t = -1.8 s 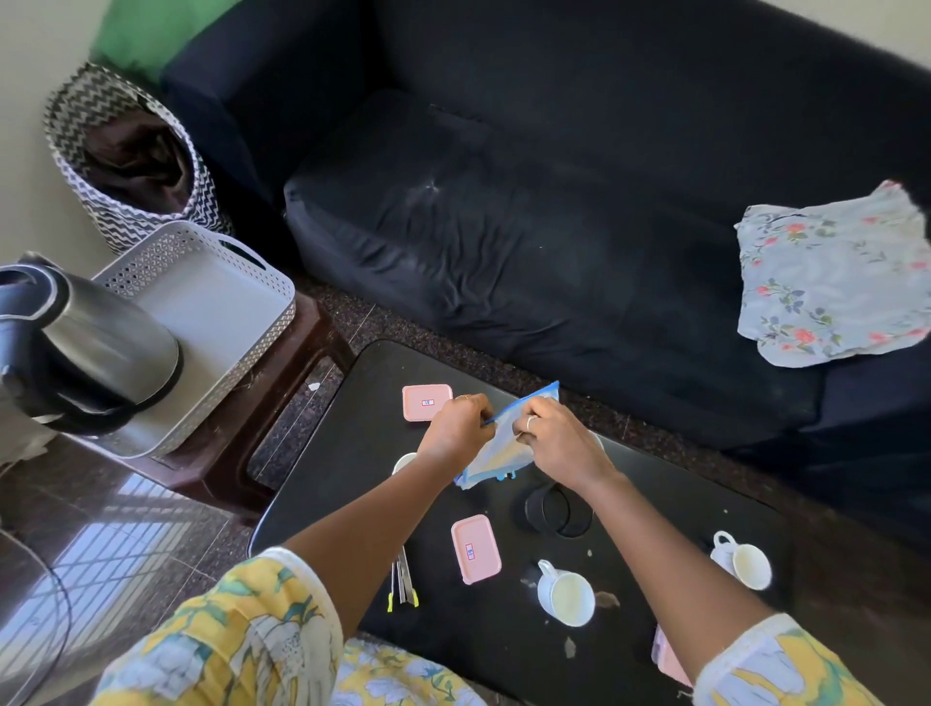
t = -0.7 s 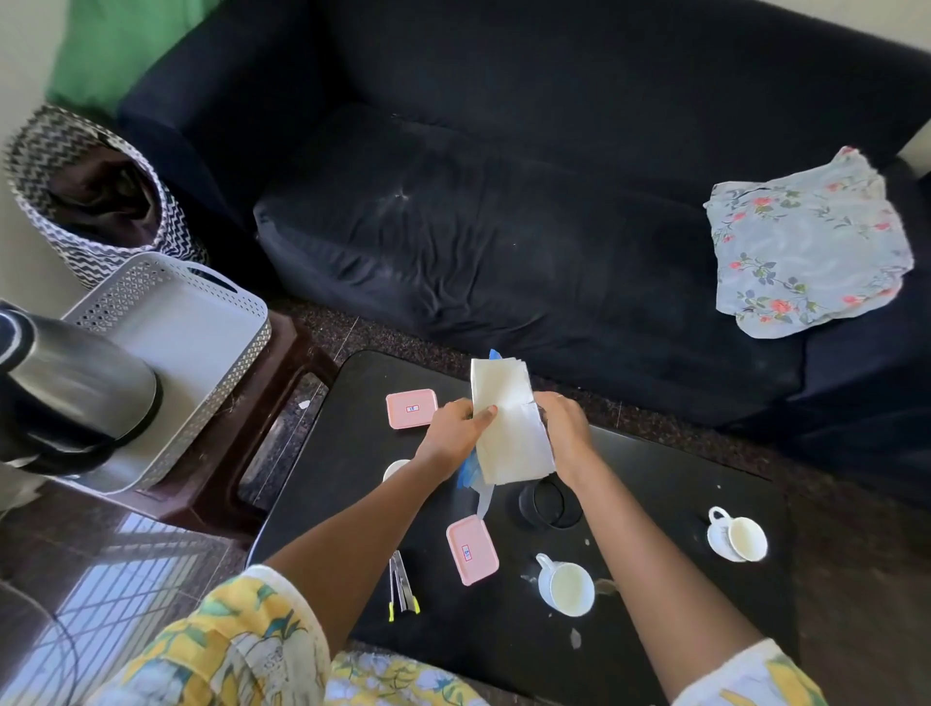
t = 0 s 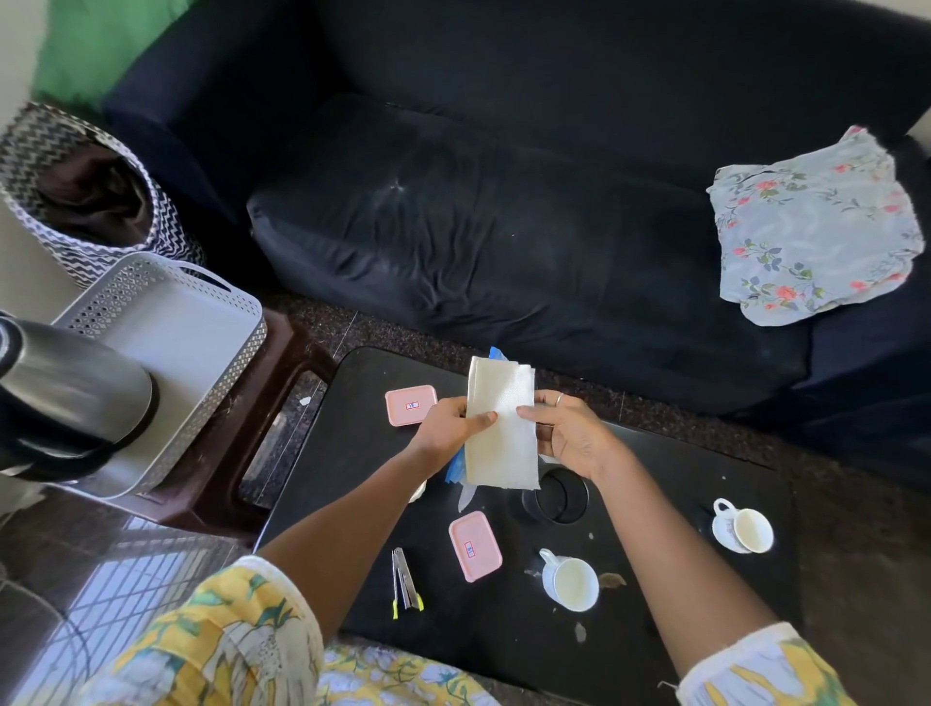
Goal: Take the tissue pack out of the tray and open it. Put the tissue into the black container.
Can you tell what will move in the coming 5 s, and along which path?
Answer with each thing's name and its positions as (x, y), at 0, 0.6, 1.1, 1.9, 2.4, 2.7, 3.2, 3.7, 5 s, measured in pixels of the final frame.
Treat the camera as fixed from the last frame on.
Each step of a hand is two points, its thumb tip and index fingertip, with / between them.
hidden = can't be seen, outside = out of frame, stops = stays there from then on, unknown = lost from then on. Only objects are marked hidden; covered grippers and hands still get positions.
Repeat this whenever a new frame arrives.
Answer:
clear zip bag with blue seal: (460, 469) (469, 478) (511, 458) (512, 446) (505, 448) (506, 455) (505, 449) (473, 457) (309, 474)
folded white tissue: (502, 424) (521, 438) (555, 476) (596, 499) (566, 495) (556, 493) (564, 492) stops
left hand: (496, 411)/(490, 409) (491, 422)/(499, 436) (528, 439)/(521, 466) (523, 454)/(523, 445) (508, 457)/(515, 452) (505, 461)/(512, 452) (500, 444)/(518, 445) (411, 413)/(439, 431) (236, 455)/(241, 474)
right hand: (515, 416)/(512, 399) (534, 440)/(531, 421) (559, 445)/(561, 445) (613, 494)/(608, 478) (595, 479)/(587, 478) (567, 485)/(573, 483) (532, 443)/(545, 405) (505, 396)/(515, 384) (339, 428)/(354, 401)

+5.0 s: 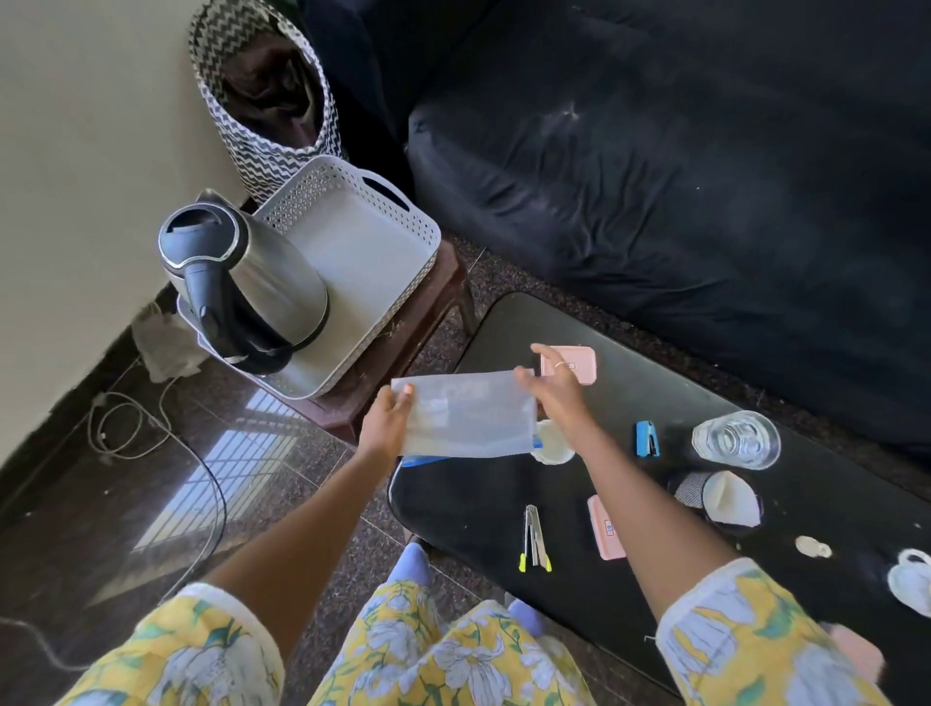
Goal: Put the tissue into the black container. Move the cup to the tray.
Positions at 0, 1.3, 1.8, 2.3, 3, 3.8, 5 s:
clear zip bag with blue seal: (465, 416) (455, 434) stops
folded white tissue: (732, 499) (732, 499) (746, 494) (808, 477) (805, 457) (813, 466) (813, 466)
black round container: (716, 499) (716, 499) (741, 500) (808, 483) (801, 462) stops
large white mug: (716, 590) (716, 590) (716, 590) (716, 590) (716, 590) (716, 590) (693, 508)
left hand: (410, 385)/(411, 403) (566, 475)/(543, 421) (687, 478)/(681, 428) (753, 481)/(749, 401) (747, 464)/(748, 398) (684, 475)/(677, 410) (573, 458)/(562, 413)
right hand: (511, 379)/(524, 352) (671, 484)/(711, 474) (710, 499)/(774, 497) (782, 496)/(840, 468) (778, 477)/(835, 446) (733, 515)/(787, 498) (683, 518)/(697, 494)

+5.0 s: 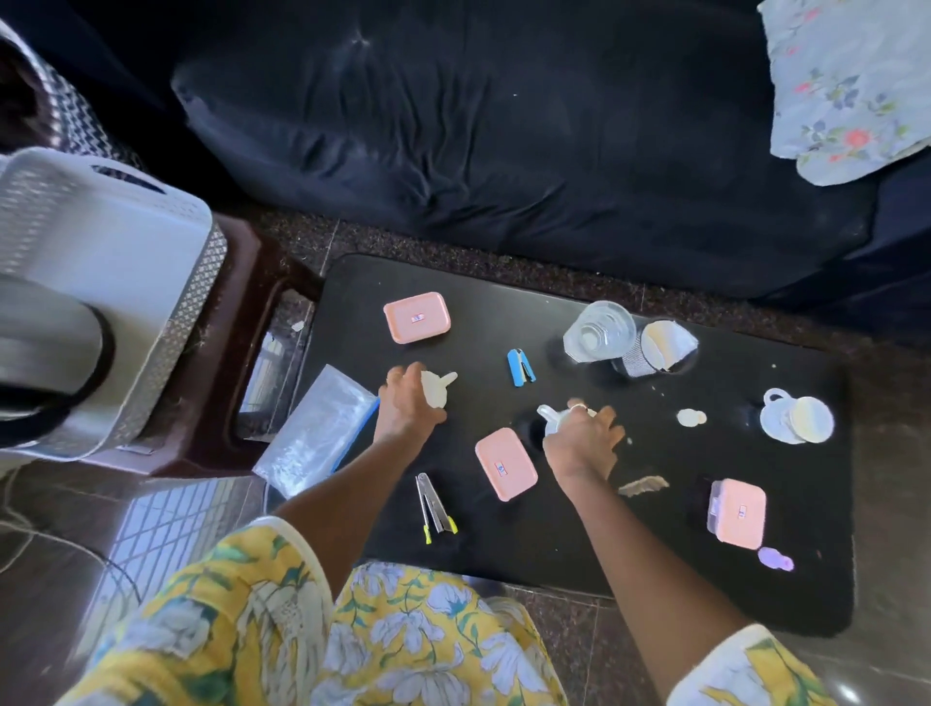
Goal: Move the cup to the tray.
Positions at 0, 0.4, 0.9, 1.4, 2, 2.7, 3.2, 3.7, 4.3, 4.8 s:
small white mug: (428, 390) (281, 308) (44, 220) hidden hidden (24, 250) stops
large white mug: (564, 424) (376, 301) (83, 179) (68, 196) (58, 199) (70, 203) stops
white patterned mug: (796, 418) (796, 418) (796, 418) (796, 418) (796, 418) (796, 418) (796, 418) (781, 412) (732, 439) (582, 400)
pink lidded box: (738, 512) (738, 512) (738, 512) (738, 512) (738, 512) (738, 512) (738, 512) (738, 512) (660, 479) (520, 402)
left hand: (441, 413)/(421, 370) (305, 333)/(266, 284) (76, 233)/(28, 213) (45, 237)/(28, 231) (41, 221)/(14, 231) (365, 296)/(360, 269) (677, 435)/(672, 411) (732, 507)/(774, 497) (645, 479)/(668, 438) (502, 407)/(506, 356)
right hand: (562, 436)/(571, 407) (366, 306)/(382, 280) (95, 224)/(96, 139) (69, 229)/(78, 160) (76, 207)/(67, 159) (401, 307)/(400, 282) (711, 454)/(725, 429) (760, 421)/(811, 390) (716, 446)/(750, 419) (557, 418)/(585, 380)

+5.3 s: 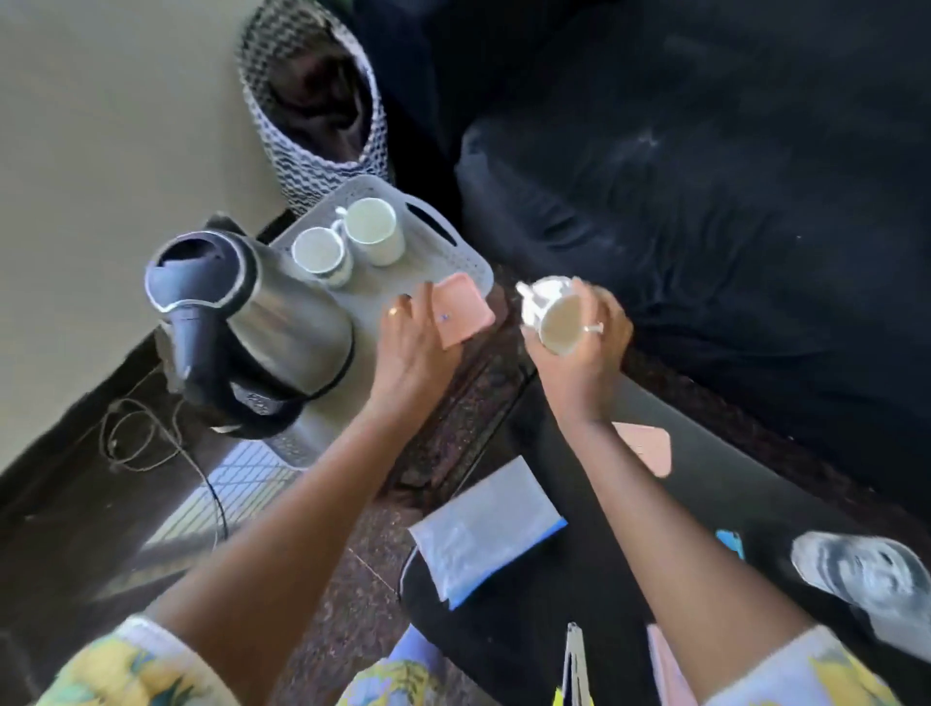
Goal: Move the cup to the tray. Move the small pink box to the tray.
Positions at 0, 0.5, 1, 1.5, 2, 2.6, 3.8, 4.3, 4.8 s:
white patterned mug: (554, 314) (436, 257) (418, 257) stops
pink lidded box: (458, 309) (387, 277) (385, 276) (382, 274) (370, 286) stops
pink lidded box: (644, 447) (644, 447) (644, 447) (644, 447) (645, 449) (646, 452) (462, 282) (402, 333) (406, 333)
pink lidded box: (668, 667) (668, 667) (668, 667) (668, 667) (668, 667) (674, 667) (561, 363) (433, 299) (426, 313)
left hand: (460, 337)/(427, 281) (374, 294)/(365, 283) (373, 299)/(358, 293) (389, 301)/(366, 271) (523, 378)/(512, 329) (619, 482)/(625, 428) (475, 309)/(424, 263) (411, 352)/(376, 328) (396, 356)/(375, 333)
right hand: (529, 326)/(576, 284) (418, 271)/(440, 225) (407, 269)/(424, 218) (443, 278)/(444, 232) (652, 414)/(644, 392) (667, 635)/(706, 599) (554, 391)/(577, 328) (453, 313)/(418, 268) (449, 319)/(407, 293)

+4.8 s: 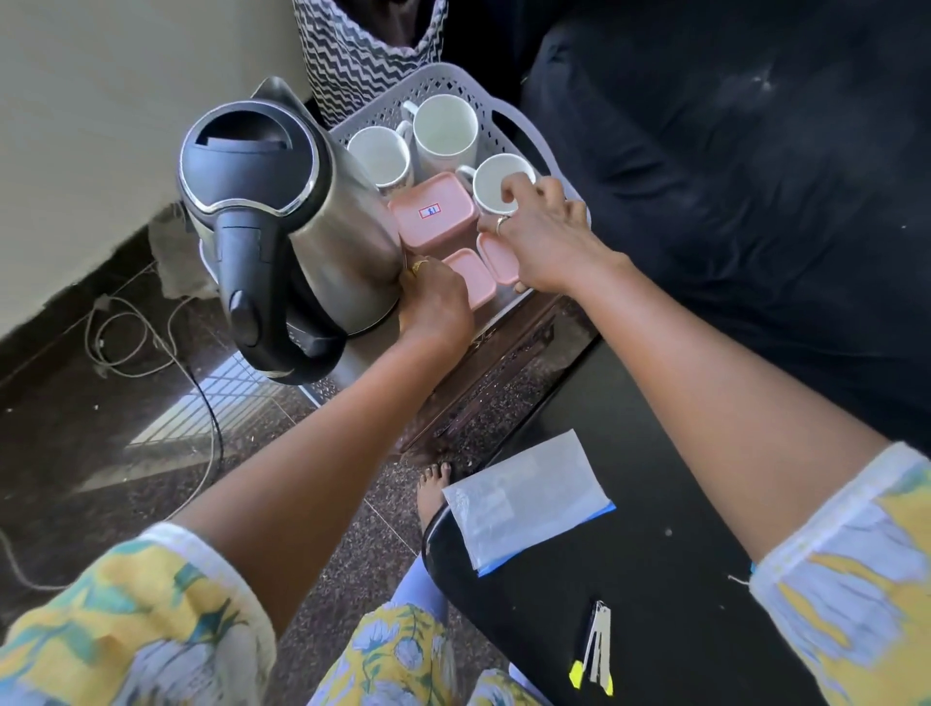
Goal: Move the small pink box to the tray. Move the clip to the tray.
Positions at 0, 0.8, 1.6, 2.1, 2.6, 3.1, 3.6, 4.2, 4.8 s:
pink lidded box: (468, 277) (468, 280) (452, 289) stops
pink lidded box: (500, 256) (513, 252) (526, 249) stops
metal stapler with yellow tips: (595, 648) (595, 648) (595, 648) (595, 648) (590, 654) (637, 605) (534, 387) (386, 349) (387, 338)
small blue stapler: (775, 554) (775, 554) (775, 554) (775, 554) (763, 547) (688, 465) (587, 354) (395, 362) (415, 367)
left hand: (453, 301)/(430, 270) (463, 312)/(418, 251) (616, 364)/(622, 314) (667, 665)/(697, 618) (591, 636)/(615, 635) (622, 605)/(623, 588) (520, 418)/(512, 391) (368, 370)/(370, 360) (356, 368)/(364, 362)
right hand: (525, 267)/(478, 228) (526, 252)/(542, 223) (650, 338)/(647, 311) (733, 608)/(748, 599) (735, 567)/(749, 530) (735, 544)/(727, 535) (577, 377)/(574, 363) (390, 332)/(387, 344) (419, 334)/(412, 320)

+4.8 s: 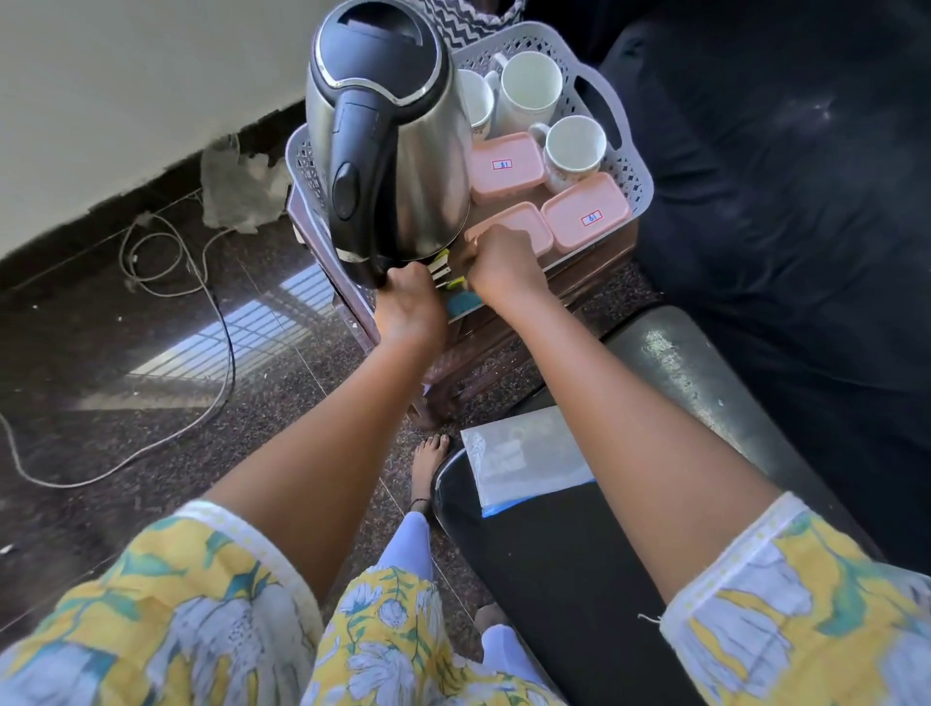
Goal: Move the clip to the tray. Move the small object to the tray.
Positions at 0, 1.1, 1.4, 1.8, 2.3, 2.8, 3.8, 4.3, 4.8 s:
small cream bottle: outside outside outside outside outside (713, 545) hidden hidden (407, 314)
small purple bottle: outside outside outside outside outside (775, 607) (442, 298) (430, 307) (430, 307)
left hand: (409, 293)/(414, 292) (832, 664)/(831, 661) outside outside outside (728, 562)/(718, 540) (398, 315)/(412, 310) (391, 323)/(413, 320) (470, 365)/(491, 340)
right hand: (475, 270)/(467, 259) (831, 675)/(822, 656) outside outside outside (769, 611)/(763, 600) (451, 290)/(445, 287) (485, 321)/(477, 308) (566, 404)/(590, 386)

